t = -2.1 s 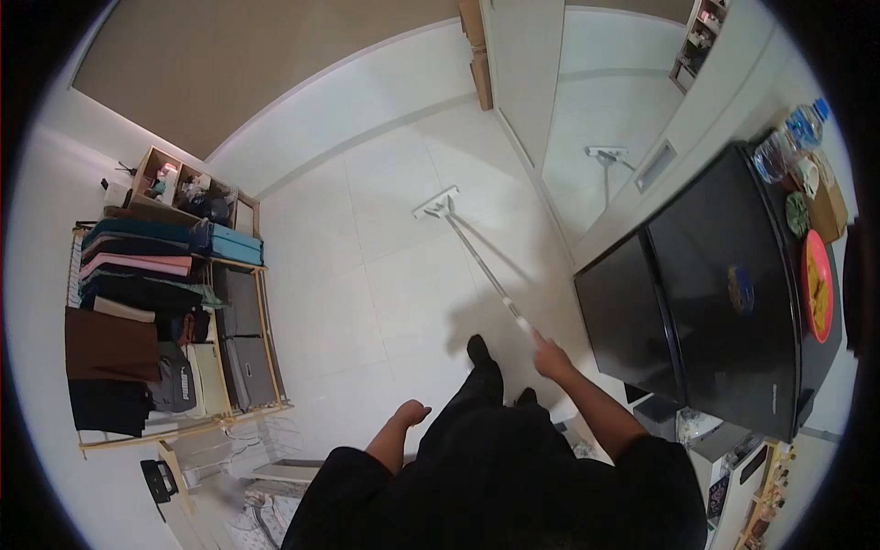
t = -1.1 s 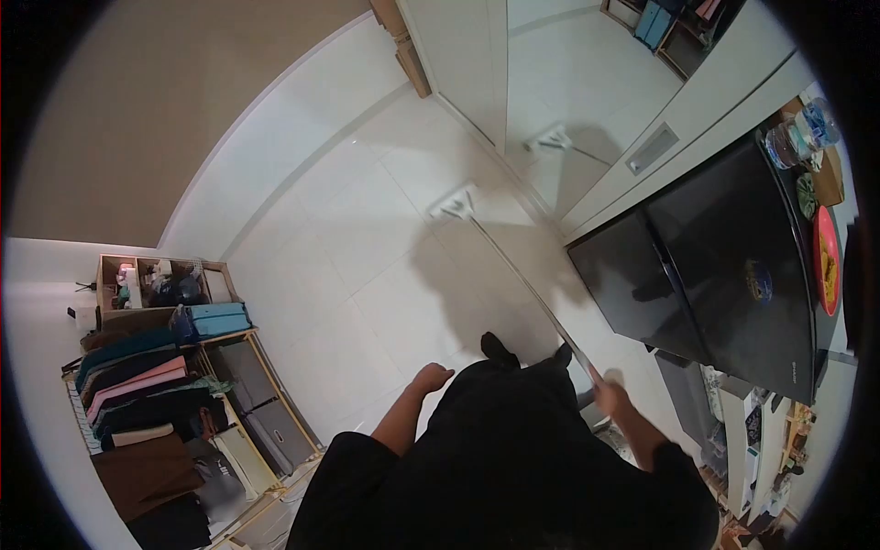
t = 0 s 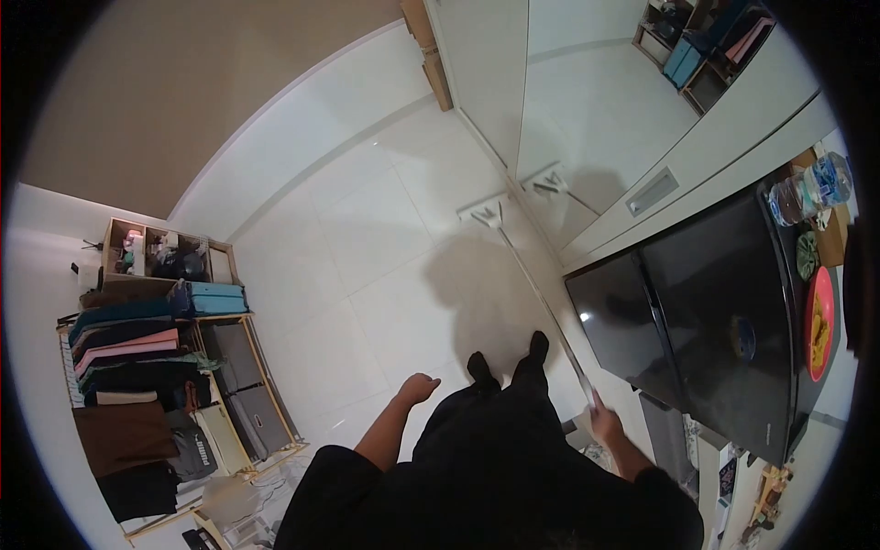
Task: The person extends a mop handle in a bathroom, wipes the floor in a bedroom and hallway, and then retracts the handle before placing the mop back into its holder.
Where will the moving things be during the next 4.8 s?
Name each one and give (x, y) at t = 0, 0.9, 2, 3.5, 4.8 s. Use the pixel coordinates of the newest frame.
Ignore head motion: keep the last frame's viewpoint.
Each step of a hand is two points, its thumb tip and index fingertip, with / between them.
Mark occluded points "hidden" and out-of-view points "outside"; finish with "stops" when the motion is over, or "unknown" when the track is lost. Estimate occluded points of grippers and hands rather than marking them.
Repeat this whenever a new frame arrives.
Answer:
white flat mop with long metal handle: (539, 297) (581, 335) (565, 392) (483, 440) (589, 450)
left hand: (440, 380)/(430, 389) (490, 399)/(479, 411) (481, 488)/(479, 492) (488, 518)/(493, 520) (483, 507)/(480, 513)
right hand: (593, 410)/(597, 389) (636, 447)/(640, 426) (623, 466)/(626, 444) (608, 434)/(593, 419) (683, 503)/(689, 489)

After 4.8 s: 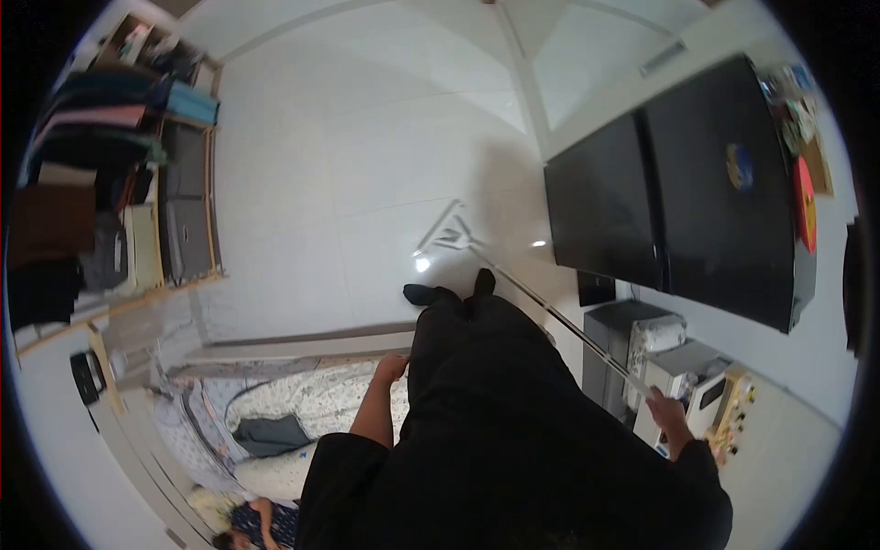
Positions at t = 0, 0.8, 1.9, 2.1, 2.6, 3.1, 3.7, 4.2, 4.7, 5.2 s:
white flat mop with long metal handle: (549, 308) (540, 166) (558, 315) (556, 272) (554, 179) (589, 268) (632, 280) (642, 339) (589, 324) (629, 359)
left hand: (410, 355)/(402, 365) (436, 288)/(419, 298) (498, 266)/(478, 274) (472, 281)/(453, 287) (466, 237)/(447, 240) (510, 247)/(494, 247) (527, 334)/(515, 331) (623, 373)/(633, 349) (598, 346)/(595, 339) (648, 405)/(649, 402)
right hand: (649, 403)/(655, 390) (579, 274)/(580, 274) (598, 441)/(602, 448) (584, 381)/(586, 398) (588, 270)/(587, 287) (640, 393)/(643, 397) (644, 337)/(640, 315) (668, 397)/(662, 371) (632, 374)/(623, 353) (681, 434)/(679, 415)

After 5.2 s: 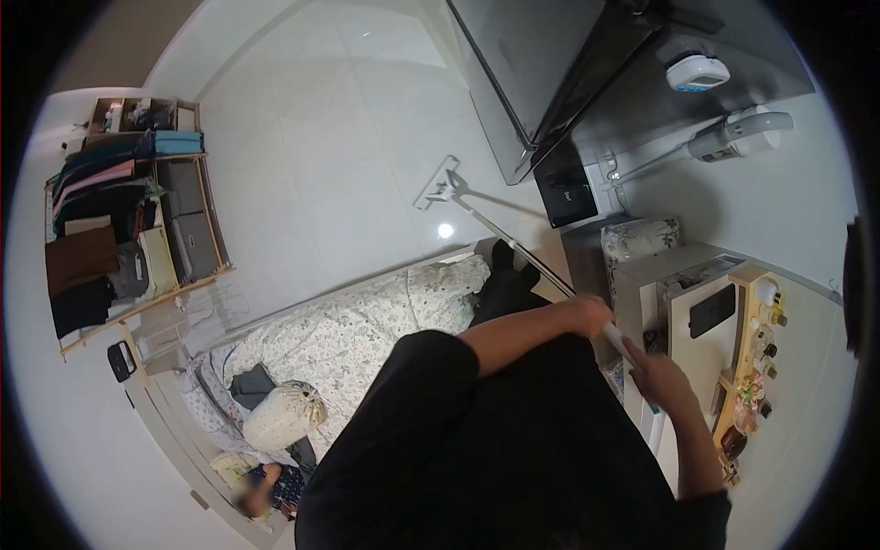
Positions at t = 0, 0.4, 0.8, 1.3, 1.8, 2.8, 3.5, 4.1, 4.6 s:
white flat mop with long metal handle: (529, 257) (436, 225) (534, 300) (600, 375) (639, 413) (626, 519) outside outside outside
left hand: (596, 330)/(599, 325) (489, 261)/(487, 256) (587, 349)/(588, 347) (605, 427)/(608, 425) (620, 406)/(614, 407) (603, 522)/(605, 520) outside/(595, 549) outside outside
right hand: (636, 374)/(628, 340) (530, 284)/(500, 259) (618, 394)/(612, 365) (626, 479)/(631, 458) (630, 488)/(641, 487) outside outside outside outside

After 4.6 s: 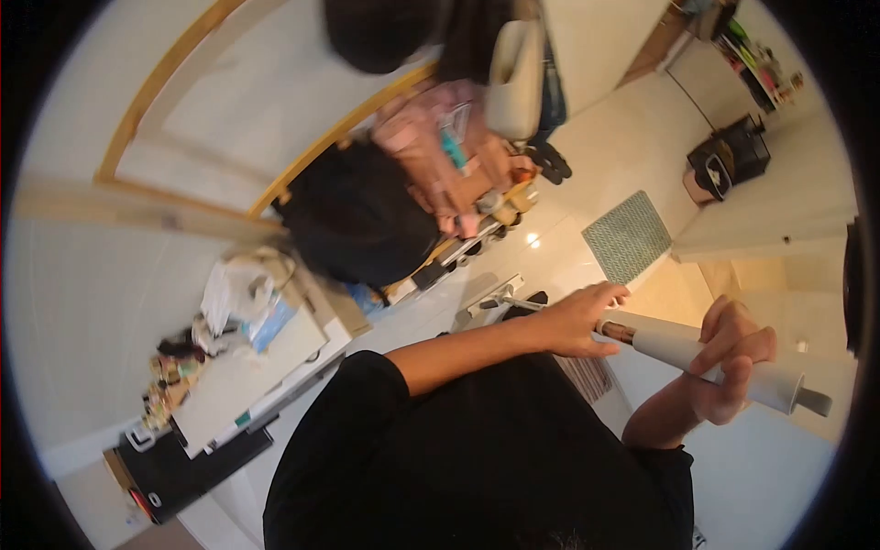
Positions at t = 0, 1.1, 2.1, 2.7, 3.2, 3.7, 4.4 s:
white flat mop with long metal handle: (591, 324) (827, 241) hidden (822, 427) hidden (791, 491) (761, 486)
left hand: (613, 346)/(624, 305) (672, 159)/(664, 153) (757, 314)/(754, 311) (803, 438)/(803, 438) (799, 480)/(796, 477) (772, 503)/(773, 498) (743, 477)/(741, 475)

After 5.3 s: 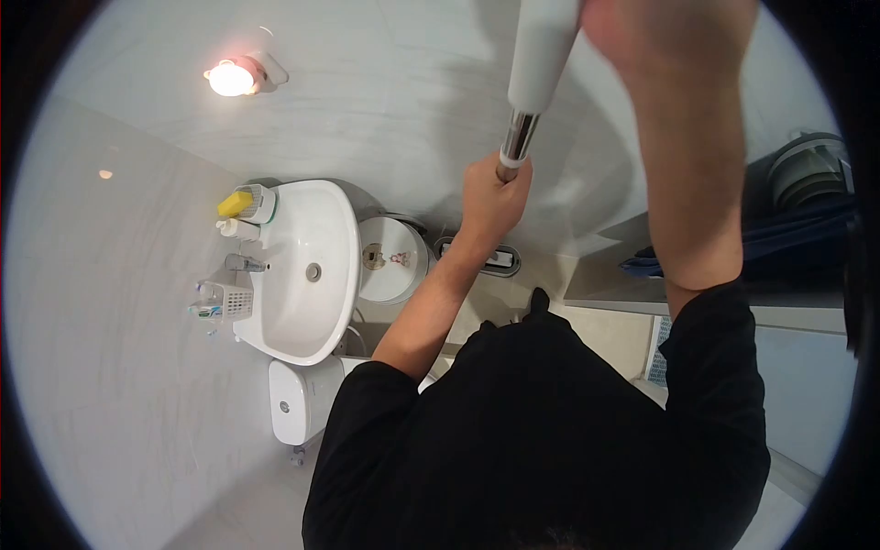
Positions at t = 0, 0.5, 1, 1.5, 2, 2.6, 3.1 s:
white flat mop with long metal handle: (505, 176) (474, 201) (469, 207) (447, 187) (364, 135) (333, 164) (333, 164)
left hand: (526, 160)/(511, 182) (503, 202)/(497, 209) (498, 194)/(492, 202) (472, 188)/(468, 202) (373, 129)/(376, 142) (393, 189)/(373, 191) (593, 311)/(594, 301)
right hand: outside (529, 5)/(475, 71) outside/(453, 34) (396, 63)/(396, 79) (417, 123)/(418, 64) (604, 346)/(606, 334) (658, 405)/(652, 408)

